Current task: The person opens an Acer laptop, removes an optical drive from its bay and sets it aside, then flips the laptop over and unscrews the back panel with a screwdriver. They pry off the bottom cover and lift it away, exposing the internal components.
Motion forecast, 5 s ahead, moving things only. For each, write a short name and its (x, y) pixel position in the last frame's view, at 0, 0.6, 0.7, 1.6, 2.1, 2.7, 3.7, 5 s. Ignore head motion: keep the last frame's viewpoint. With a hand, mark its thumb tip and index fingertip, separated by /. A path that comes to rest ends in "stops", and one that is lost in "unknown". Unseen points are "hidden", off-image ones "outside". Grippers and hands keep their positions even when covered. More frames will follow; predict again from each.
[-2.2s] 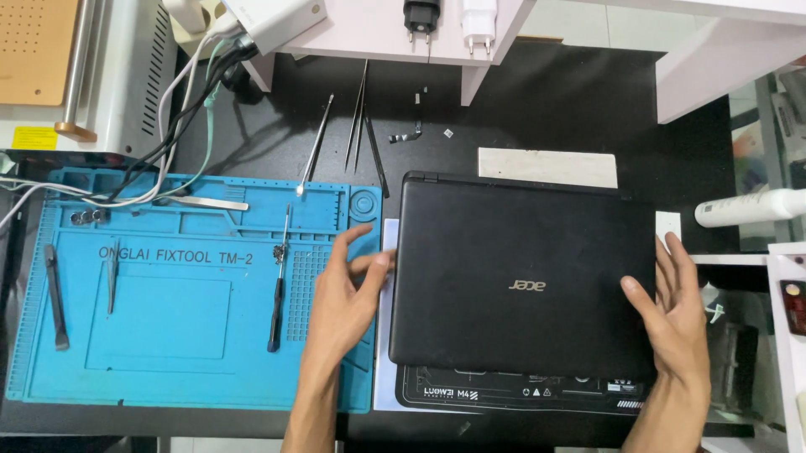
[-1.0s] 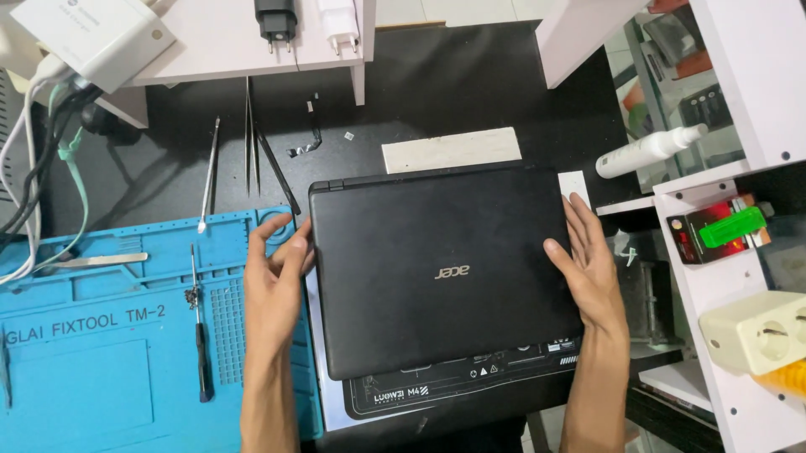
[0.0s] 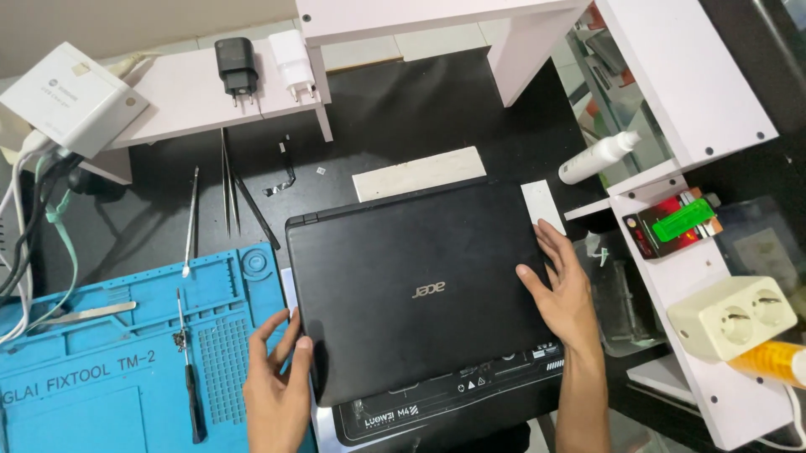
black Acer laptop with plain lid: (422, 287) (424, 290) (423, 291) (414, 220) (416, 204) (417, 203) (418, 176) (418, 176)
left hand: (303, 340)/(286, 317) (310, 304)/(291, 290) (310, 304)/(290, 293) (314, 225)/(289, 222) (321, 207)/(296, 204) (320, 216)/(293, 205) (370, 363)/(357, 325) (367, 358)/(355, 326)
right hand: (519, 269)/(541, 223) (513, 266)/(543, 228) (512, 267)/(541, 229) (500, 199)/(525, 163) (500, 185)/(525, 150) (497, 185)/(523, 151) (516, 321)/(529, 282) (560, 295)/(558, 295)

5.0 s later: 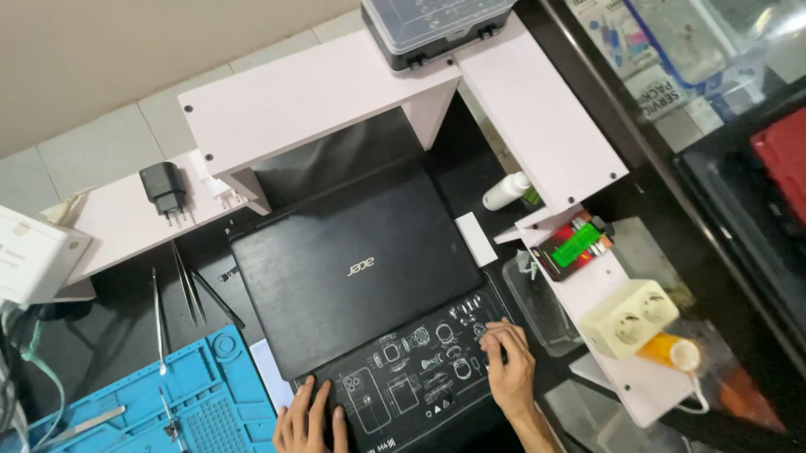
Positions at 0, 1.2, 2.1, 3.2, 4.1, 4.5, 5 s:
red Acer laptop: (786, 157) outside outside outside outside outside outside
left hand: (340, 412)/(326, 388) outside outside outside outside outside outside
right hand: (486, 336)/(485, 336) outside outside outside outside outside outside

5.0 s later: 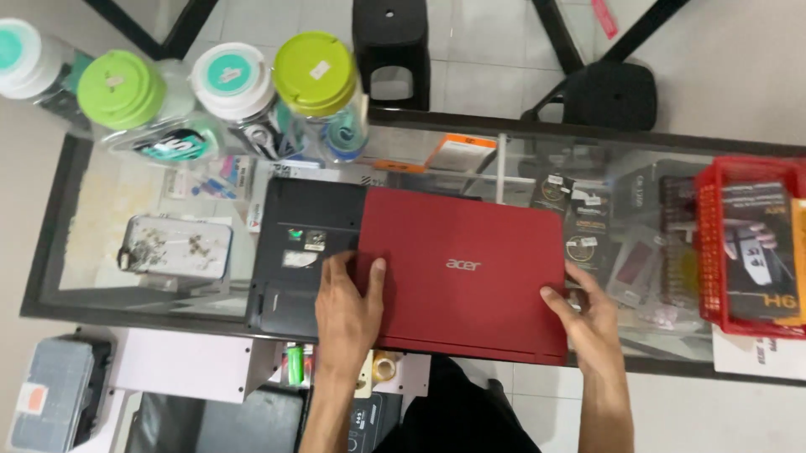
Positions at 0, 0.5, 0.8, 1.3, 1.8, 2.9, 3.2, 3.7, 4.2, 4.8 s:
red Acer laptop: (461, 274) (495, 280) (498, 284) (545, 290) (686, 218) stops
black laptop with stickers and orange latch: (321, 258) (321, 258) (321, 258) (321, 258) (367, 285) outside outside outside outside outside
left hand: (378, 259)/(349, 254) (435, 282)/(403, 276) (450, 297)/(416, 287) (464, 313)/(435, 294) (313, 277)/(280, 260) (178, 442)/(167, 446) outside outside outside outside
right hand: (546, 292)/(559, 262) (585, 280)/(599, 250) (576, 276)/(605, 249) (589, 289)/(638, 262) (482, 306)/(514, 262) (392, 321)/(387, 281) (291, 440)/(277, 385) outside outside/(354, 441) outside/(354, 448)

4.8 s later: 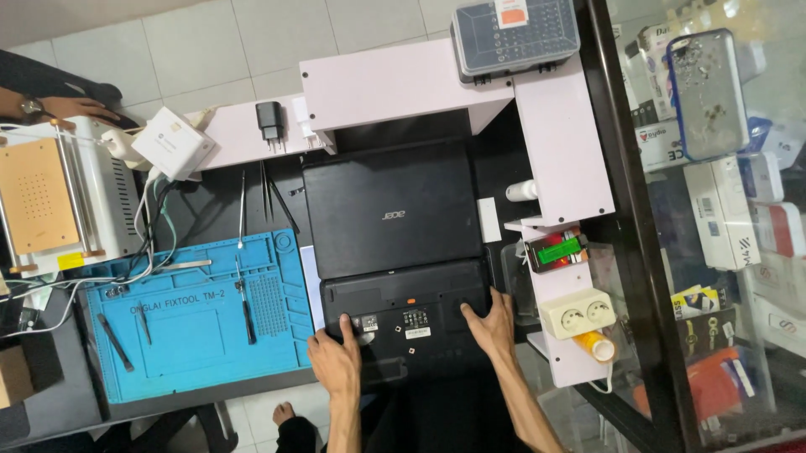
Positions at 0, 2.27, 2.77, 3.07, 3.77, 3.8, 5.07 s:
black Acer laptop with plain lid: (393, 209) (566, 287) outside outside outside outside outside
black laptop with stickers and orange latch: (409, 321) hidden outside stops
left hand: (346, 320)/(325, 334) (618, 230)/(582, 208) outside outside outside outside outside
right hand: (464, 305)/(492, 285) (740, 406)/(739, 392) outside outside outside outside outside

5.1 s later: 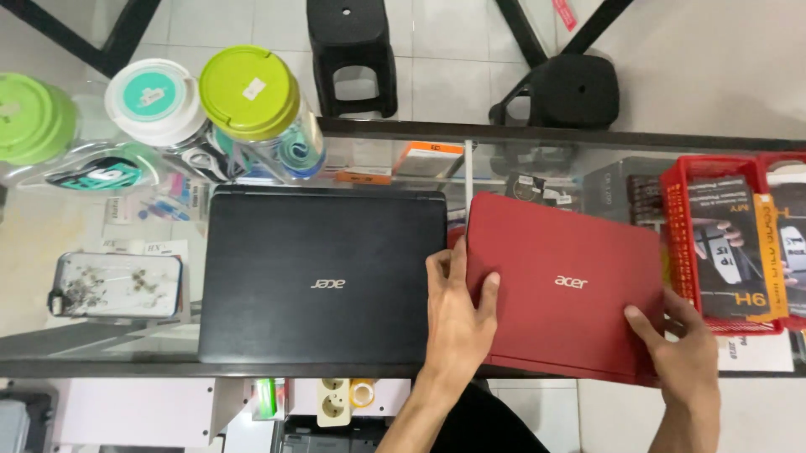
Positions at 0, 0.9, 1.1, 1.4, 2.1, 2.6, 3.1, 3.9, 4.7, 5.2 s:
red Acer laptop: (567, 289) (356, 268) (352, 269) (348, 270) (318, 272) (318, 272) (318, 272) hidden hidden hidden
black laptop with stickers and orange latch: (334, 440) (334, 440) (334, 440) (334, 440) (334, 440) outside outside outside outside outside
left hand: (488, 276)/(458, 236) (251, 249)/(231, 224) (251, 249)/(225, 225) (259, 249)/(223, 233) outside outside outside outside outside outside
right hand: (628, 310)/(660, 291) (434, 313)/(451, 266) (428, 313)/(445, 266) (418, 315)/(436, 267) outside outside/(287, 425) outside/(285, 422) outside/(249, 450) outside/(238, 450) outside/(239, 448)

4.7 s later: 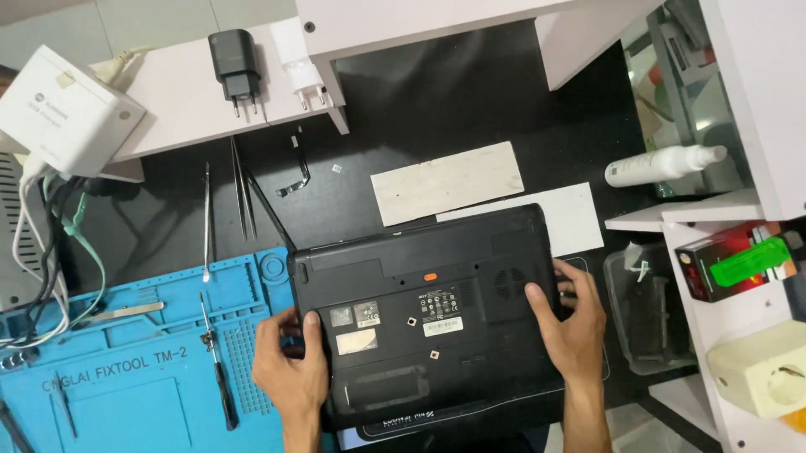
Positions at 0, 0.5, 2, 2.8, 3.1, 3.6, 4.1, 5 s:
left hand: (311, 315)/(295, 310) (299, 319)/(295, 313) (293, 323)/(290, 316) (306, 330)/(293, 318) (310, 326)/(294, 318) (302, 323)/(291, 314) (304, 320)/(293, 316) (211, 389)/(196, 392)
right hand: (529, 287)/(553, 260) (528, 288)/(555, 260) (522, 289)/(546, 262) (535, 293)/(552, 267) (537, 291)/(551, 265) (548, 284)/(559, 262) (555, 283)/(560, 263) (425, 318)/(419, 289)

